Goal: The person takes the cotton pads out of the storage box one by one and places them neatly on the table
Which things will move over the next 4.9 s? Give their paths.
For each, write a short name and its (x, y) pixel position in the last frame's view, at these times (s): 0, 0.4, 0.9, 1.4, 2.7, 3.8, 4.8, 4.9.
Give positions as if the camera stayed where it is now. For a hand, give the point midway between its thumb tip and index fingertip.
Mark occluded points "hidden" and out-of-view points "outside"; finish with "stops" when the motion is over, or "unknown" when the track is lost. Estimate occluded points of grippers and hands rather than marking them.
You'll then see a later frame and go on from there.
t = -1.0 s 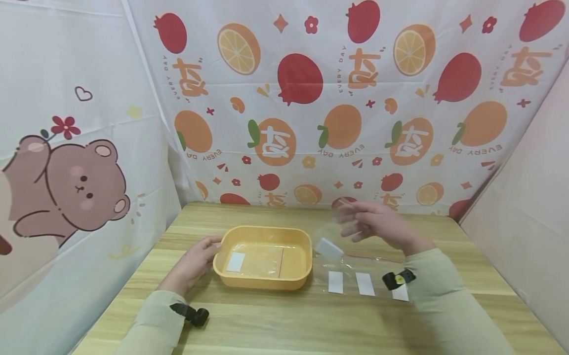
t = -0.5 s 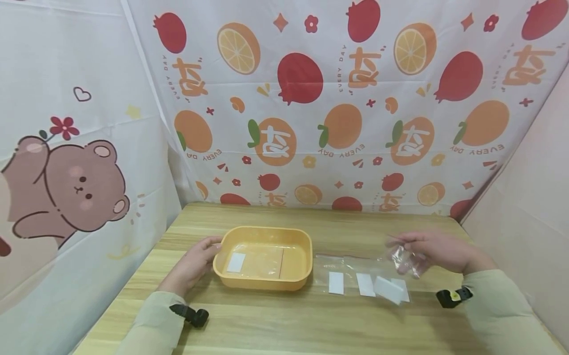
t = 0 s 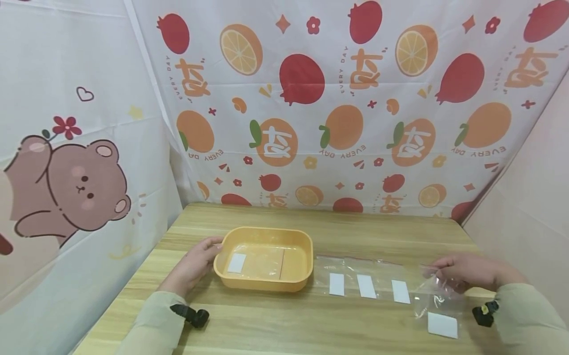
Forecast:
clear zip bag with white cotton pad: (439, 304) (433, 295) stops
right hand: (417, 276) (409, 271) (402, 268) (402, 269) (300, 235) (262, 242) (252, 264) (249, 265)

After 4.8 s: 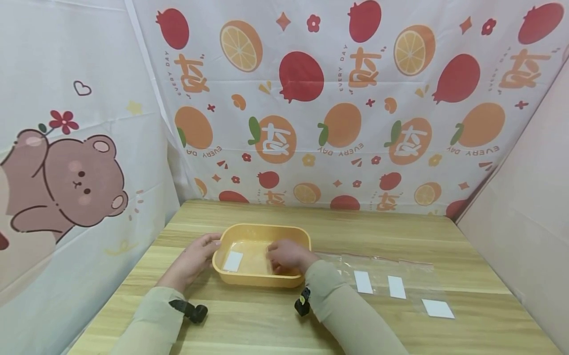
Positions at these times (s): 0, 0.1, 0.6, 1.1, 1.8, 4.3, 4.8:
clear zip bag with white cotton pad: (250, 261) (250, 261) (249, 261) (252, 252) (280, 240) (469, 295) (466, 294)
right hand: (250, 260) (248, 262) (249, 259) (248, 244) (277, 221) (443, 272) (438, 267)

